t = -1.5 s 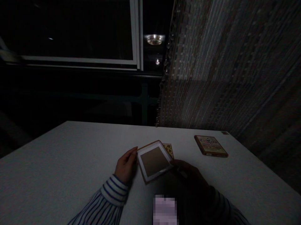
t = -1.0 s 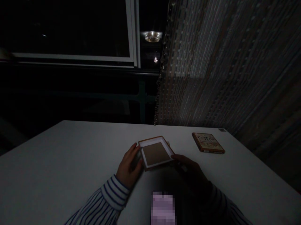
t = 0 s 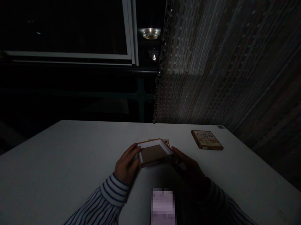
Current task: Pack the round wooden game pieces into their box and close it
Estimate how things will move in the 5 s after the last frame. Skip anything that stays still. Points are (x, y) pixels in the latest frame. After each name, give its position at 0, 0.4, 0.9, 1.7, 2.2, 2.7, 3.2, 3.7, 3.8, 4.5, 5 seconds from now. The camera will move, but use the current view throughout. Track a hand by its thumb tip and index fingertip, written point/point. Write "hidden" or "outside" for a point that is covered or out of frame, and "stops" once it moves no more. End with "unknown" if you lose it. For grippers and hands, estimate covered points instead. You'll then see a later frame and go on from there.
printed square chess box lid: (154, 152) (154, 152) (154, 155) (157, 150) (158, 146) (157, 146) (157, 146) (157, 145) (156, 144) (155, 147) (155, 153)
left hand: (137, 159)/(140, 147) (138, 159)/(139, 147) (140, 160)/(141, 148) (143, 160)/(141, 147) (144, 157)/(145, 151) (144, 155)/(142, 150) (146, 157)/(147, 155) (145, 157)/(145, 151) (145, 157)/(144, 151) (144, 156)/(143, 150) (142, 153)/(141, 149)
right hand: (174, 162)/(171, 147) (173, 162)/(171, 146) (174, 160)/(171, 147) (173, 160)/(169, 152) (172, 160)/(169, 151) (172, 160)/(169, 153) (173, 157)/(167, 155) (173, 159)/(169, 153) (172, 160)/(169, 154) (173, 160)/(169, 156) (175, 156)/(170, 159)

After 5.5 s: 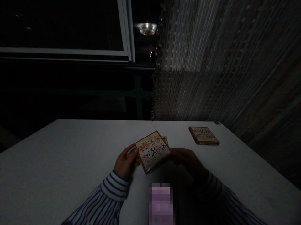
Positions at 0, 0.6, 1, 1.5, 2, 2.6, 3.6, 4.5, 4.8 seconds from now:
printed square chess box lid: (153, 151) (152, 151) (153, 151) (152, 148) (150, 144) (154, 143) (157, 142) (157, 145) (155, 150)
left hand: (139, 149)/(137, 145) (138, 149)/(136, 144) (138, 149)/(136, 145) (136, 148)/(134, 146) (135, 148)/(133, 147) (140, 151)/(139, 149) (145, 153)/(141, 151) (144, 153)/(143, 151) (139, 149)/(138, 146)
right hand: (172, 151)/(168, 155) (173, 151)/(168, 150) (174, 149)/(170, 148) (174, 149)/(170, 147) (172, 150)/(169, 148) (172, 152)/(168, 148) (170, 154)/(167, 148) stops

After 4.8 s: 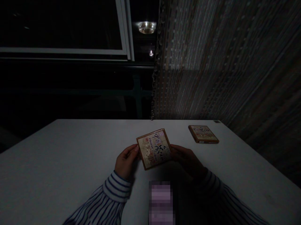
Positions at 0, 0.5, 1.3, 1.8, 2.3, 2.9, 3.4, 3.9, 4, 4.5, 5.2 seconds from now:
printed square chess box lid: (155, 149) (154, 153) (157, 149) (160, 145) (162, 146) (160, 142) (161, 138) (154, 133) (156, 132) (157, 133) (156, 135)
left hand: (139, 148)/(138, 145) (136, 148)/(135, 143) (140, 148)/(138, 147) (143, 151)/(142, 151) (151, 158)/(148, 155) (150, 151)/(150, 150) (151, 144)/(148, 140) (146, 143)/(142, 136) (150, 145)/(143, 135) (148, 148)/(146, 138) (147, 149)/(148, 139)
right hand: (171, 154)/(166, 146) (171, 154)/(166, 146) (173, 149)/(171, 141) (172, 151)/(169, 142) (176, 145)/(173, 138) (174, 146)/(171, 138) (173, 141)/(171, 135) (165, 137)/(164, 134) (167, 135)/(165, 133) stops

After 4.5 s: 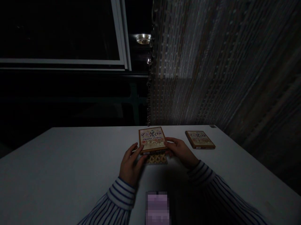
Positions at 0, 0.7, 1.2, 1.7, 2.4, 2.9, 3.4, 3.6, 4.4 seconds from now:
printed square chess box lid: (153, 140) (153, 142) (151, 142) (152, 142) (155, 137) (157, 130) (153, 133) (153, 132) (154, 135)
left hand: (144, 157)/(143, 146) (144, 157)/(144, 147) (143, 157)/(143, 147) (143, 156)/(143, 146) (144, 145)/(143, 135) (145, 131)/(146, 125) (143, 129)/(143, 126) (143, 128)/(143, 126) (144, 131)/(145, 127)
right hand: (164, 142)/(163, 140) (164, 142)/(161, 141) (166, 144)/(166, 132) (163, 152)/(159, 141) (169, 146)/(164, 137) (169, 132)/(165, 126) (164, 129)/(159, 125) (164, 129)/(159, 126) (164, 131)/(160, 129)

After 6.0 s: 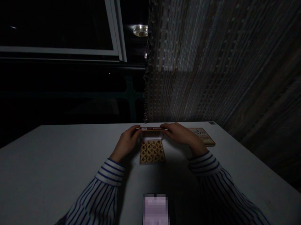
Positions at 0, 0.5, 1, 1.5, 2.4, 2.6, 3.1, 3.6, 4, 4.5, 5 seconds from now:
printed square chess box lid: (152, 134) (152, 134) (152, 135) (152, 135) (152, 136) (152, 137) (153, 137) (153, 139) (153, 140) (153, 142) (153, 143)
left hand: (141, 130)/(142, 126) (141, 130)/(142, 126) (141, 132)/(143, 130) (142, 135)/(144, 132) (142, 137)/(144, 135) (142, 137)/(144, 136) (142, 138)/(144, 138) (142, 139)/(144, 139) (141, 140)/(143, 140) (141, 143)/(144, 141) (142, 146)/(143, 142)
right hand: (164, 131)/(159, 128) (163, 131)/(159, 129) (164, 132)/(159, 130) (164, 133)/(160, 131) (166, 137)/(160, 133) (165, 138)/(161, 134) (166, 138)/(161, 136) (165, 139)/(162, 137) (166, 141)/(163, 138) (166, 143)/(162, 140) (166, 145)/(164, 142)

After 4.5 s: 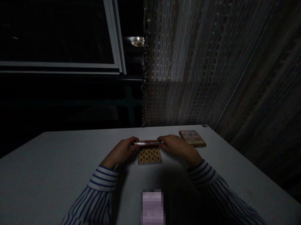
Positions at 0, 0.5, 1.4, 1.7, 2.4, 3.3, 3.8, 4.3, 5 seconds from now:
printed square chess box lid: (149, 144) (149, 145) (149, 147) (149, 147) (149, 149) (149, 151) stops
left hand: (139, 145)/(141, 144) (139, 148)/(141, 144) (139, 154)/(142, 147) (139, 155)/(141, 148) (139, 159)/(140, 152) (138, 162)/(141, 155) (139, 163)/(142, 157) (139, 164)/(141, 158) (141, 165)/(142, 157)
right hand: (161, 144)/(158, 142) (161, 146)/(159, 144) (162, 152)/(159, 146) (163, 153)/(159, 147) (163, 157)/(160, 150) (163, 160)/(160, 155) (163, 162)/(160, 157) stops

